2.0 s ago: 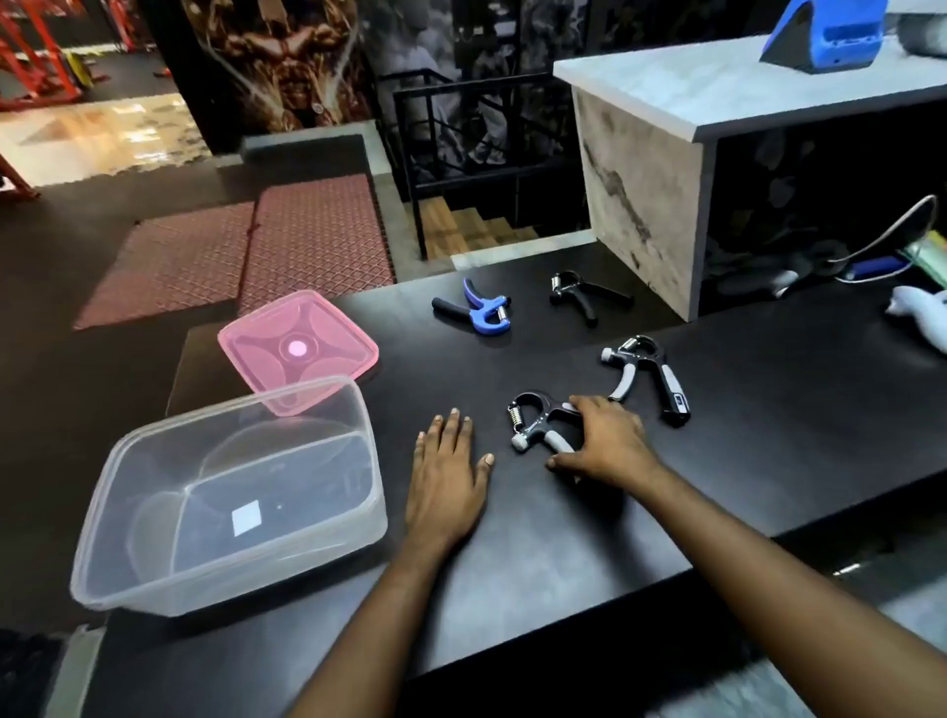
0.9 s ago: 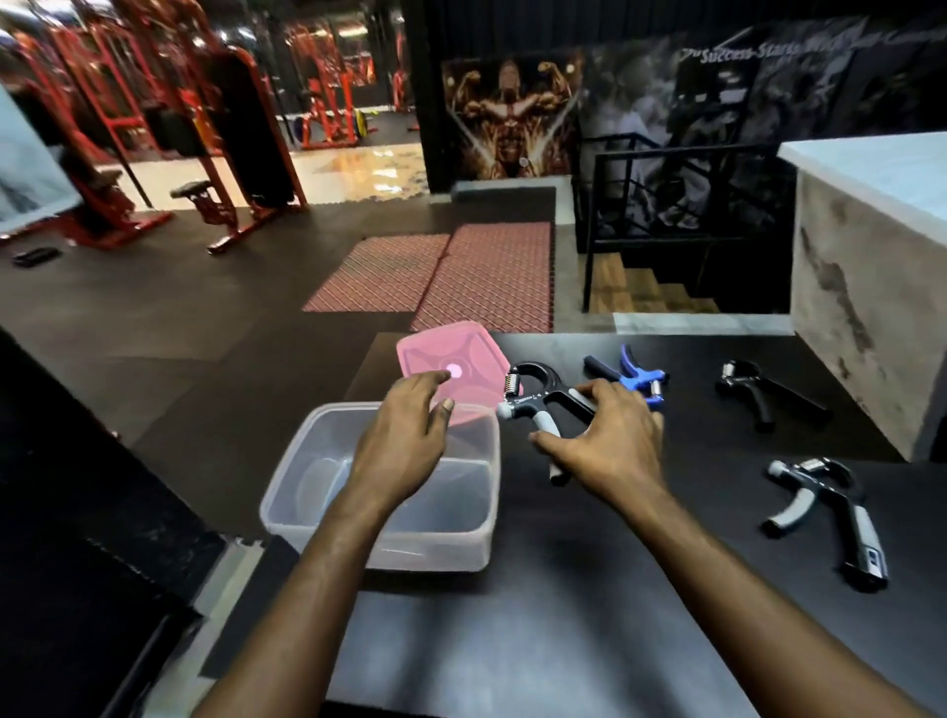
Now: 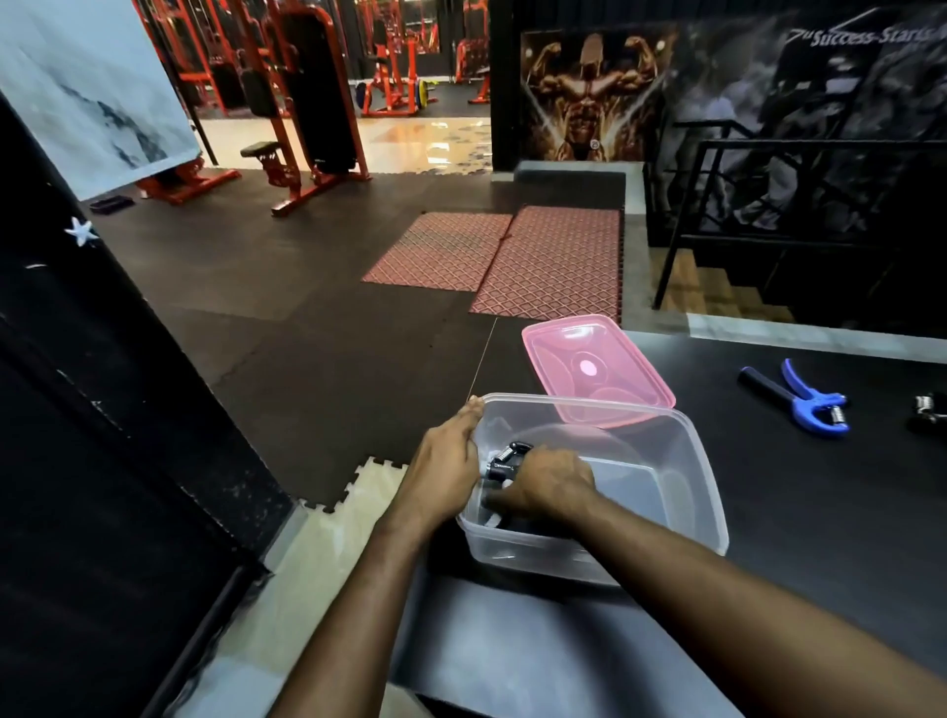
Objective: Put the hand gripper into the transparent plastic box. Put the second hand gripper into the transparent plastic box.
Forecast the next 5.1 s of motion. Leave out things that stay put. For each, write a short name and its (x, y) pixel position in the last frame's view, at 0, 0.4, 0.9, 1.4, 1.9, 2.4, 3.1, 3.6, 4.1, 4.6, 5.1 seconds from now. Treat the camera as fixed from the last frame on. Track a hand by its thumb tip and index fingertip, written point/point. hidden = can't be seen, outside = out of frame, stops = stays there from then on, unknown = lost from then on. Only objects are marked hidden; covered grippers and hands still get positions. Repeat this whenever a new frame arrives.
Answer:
black and grey hand gripper: outside outside outside outside outside outside (834, 454) (639, 424) (594, 473) (593, 474) (623, 495)
left hand: (460, 438)/(481, 399) (462, 439)/(481, 399) (506, 419)/(513, 394) (769, 474)/(773, 448) (882, 572)/(872, 559) (878, 576)/(862, 552) (770, 455)/(766, 433) (513, 432)/(520, 401) (514, 442)/(513, 388) (517, 448)/(505, 392) (572, 426)/(573, 390)
right hand: (493, 494)/(520, 481) (481, 498)/(519, 472) (564, 433)/(593, 450) (844, 467)/(869, 482) outside outside (857, 469)/(901, 448) (643, 446)/(666, 422) (588, 489)/(619, 463) (572, 515)/(608, 486) (687, 406)/(695, 406)

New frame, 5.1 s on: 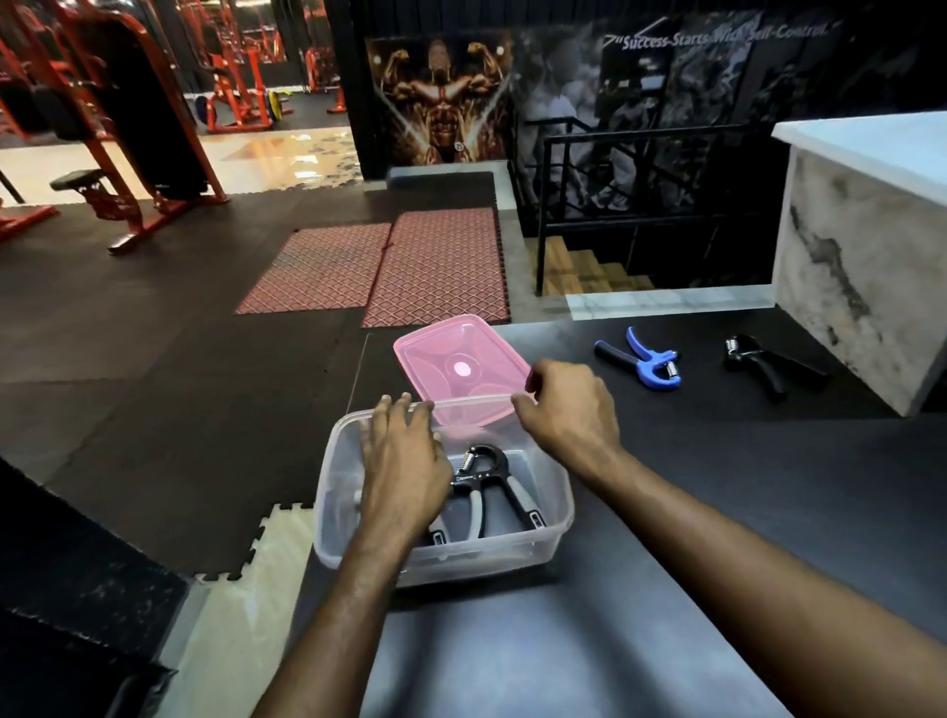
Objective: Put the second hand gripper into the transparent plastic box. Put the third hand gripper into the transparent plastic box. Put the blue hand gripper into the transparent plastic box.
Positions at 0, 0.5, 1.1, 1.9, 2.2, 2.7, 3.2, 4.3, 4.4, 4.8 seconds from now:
all-black hand gripper: (764, 361) (764, 361) (760, 356) (636, 372) (532, 393) (472, 471) (474, 474) (491, 479) stops
left hand: (435, 436)/(433, 400) (647, 419)/(640, 394) (684, 440)/(663, 418) (532, 422)/(532, 397) (384, 449)/(383, 423) (353, 475)/(333, 422) (359, 477)/(333, 423) (596, 405)/(588, 373) (624, 407)/(613, 374) (621, 446)/(597, 419)
right hand: (534, 393)/(543, 391) (717, 381)/(724, 375) (751, 376)/(779, 354) (628, 383)/(651, 372) (513, 406)/(553, 393) (451, 482)/(490, 481) (449, 505)/(492, 469) (656, 394)/(661, 385) (663, 389)/(668, 374) (643, 382)/(656, 358)

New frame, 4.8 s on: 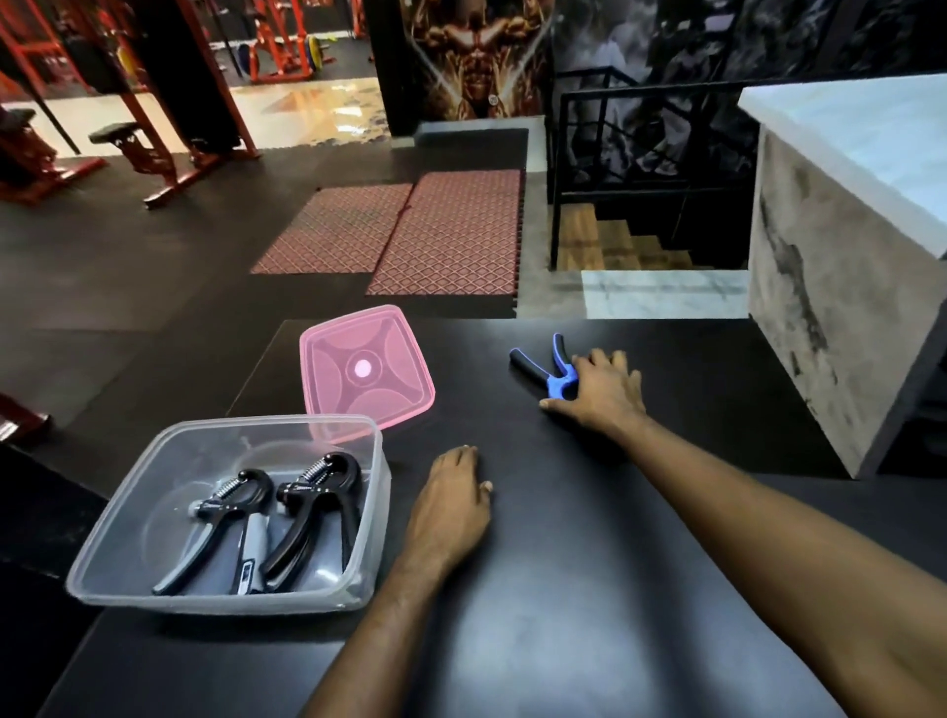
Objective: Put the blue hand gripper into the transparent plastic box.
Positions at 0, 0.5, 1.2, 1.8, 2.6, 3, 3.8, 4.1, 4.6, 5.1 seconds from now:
all-black hand gripper: (317, 503) (317, 503) (317, 503) (317, 503) (317, 503) (317, 503) (330, 498) (354, 487) (444, 507) (444, 507)
blue hand gripper: (555, 376) (542, 389) (478, 376) (222, 447) (212, 506) (216, 510) (322, 508) stops
transparent plastic box: (241, 515) (241, 515) (241, 515) (241, 515) (241, 515) (241, 515) (241, 515) (241, 515) (241, 515) (319, 538)
left hand: (486, 482)/(473, 445) (476, 473)/(471, 441) (329, 428)/(346, 392) (116, 506)/(143, 466) (112, 502)/(141, 453) (110, 502)/(135, 450) (107, 503)/(137, 452) (105, 506)/(135, 452) (98, 510)/(139, 469) (178, 501)/(209, 478)
right hand: (544, 404)/(573, 374) (543, 389)/(584, 376) (502, 408)/(502, 399) (240, 483)/(240, 473) (227, 519)/(233, 511) (225, 538)/(240, 519) (267, 504)/(297, 472) (283, 520)/(310, 474) (306, 475)/(331, 448) (443, 506)/(455, 487)

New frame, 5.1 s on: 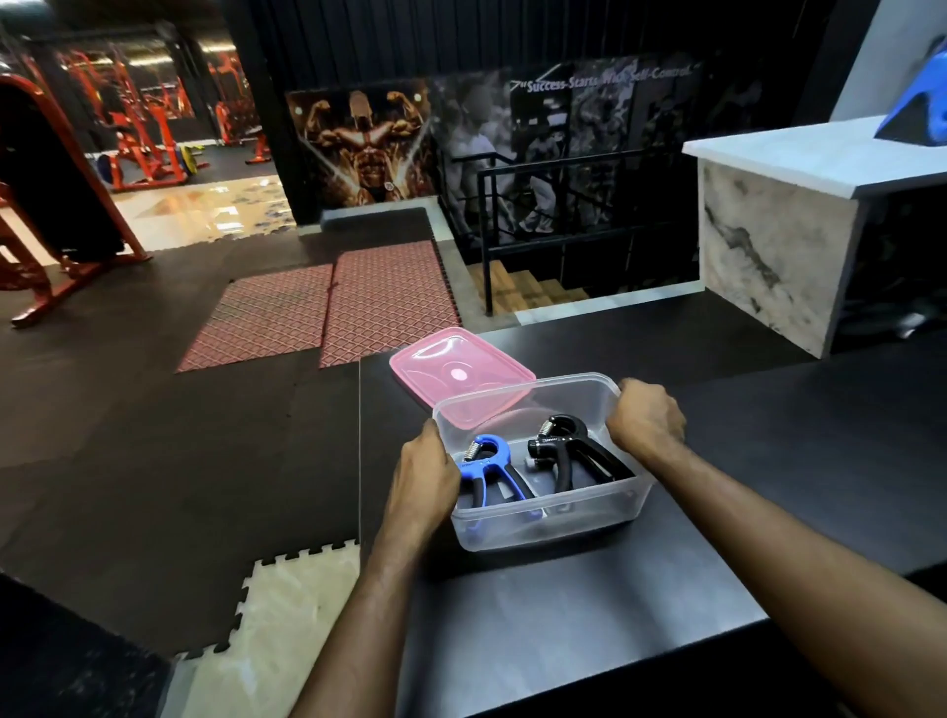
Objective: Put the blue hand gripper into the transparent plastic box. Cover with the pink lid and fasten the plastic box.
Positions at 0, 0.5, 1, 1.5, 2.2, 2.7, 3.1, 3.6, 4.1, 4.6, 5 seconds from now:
transparent plastic box: (542, 463) (568, 441) (576, 455) stops
pink plastic lid: (460, 375) (460, 375) (460, 375) (460, 375) (449, 315) (509, 317) (567, 377) (551, 404) (558, 418) stops
left hand: (444, 451)/(450, 436) (464, 408)/(468, 407) (410, 386)/(416, 388) (375, 388)/(383, 390) (376, 354)/(369, 340) (425, 304)/(392, 279) (495, 350)/(490, 346) (475, 392)/(469, 398) (474, 401)/(465, 402) stops
right hand: (630, 408)/(624, 400) (615, 362)/(622, 349) (504, 342)/(506, 346) (439, 414)/(459, 404) (468, 285)/(474, 287) (578, 236)/(571, 241) (631, 299)/(635, 299) (631, 345)/(630, 347) (636, 359)/(632, 358) (624, 356)/(612, 348) (620, 349)/(616, 359)

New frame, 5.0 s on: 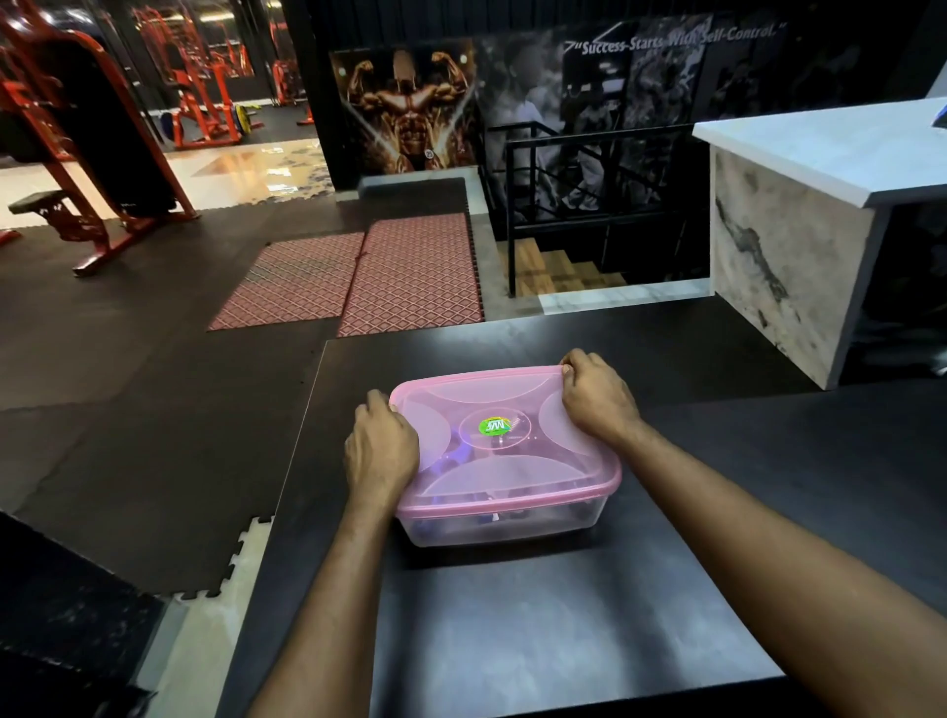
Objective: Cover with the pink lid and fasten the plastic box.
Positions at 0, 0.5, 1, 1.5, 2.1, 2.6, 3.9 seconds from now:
left hand: (388, 411)/(385, 405) (408, 374)/(413, 384) (407, 375)/(414, 385) (404, 366)/(404, 382) (404, 367)/(405, 380) (410, 369)/(412, 389) (389, 433)/(380, 453)
right hand: (568, 364)/(566, 374) (565, 364)/(564, 374) (567, 366)/(563, 376) (564, 363)/(560, 374) (563, 364)/(561, 375) (555, 361)/(557, 374) (589, 401)/(609, 419)

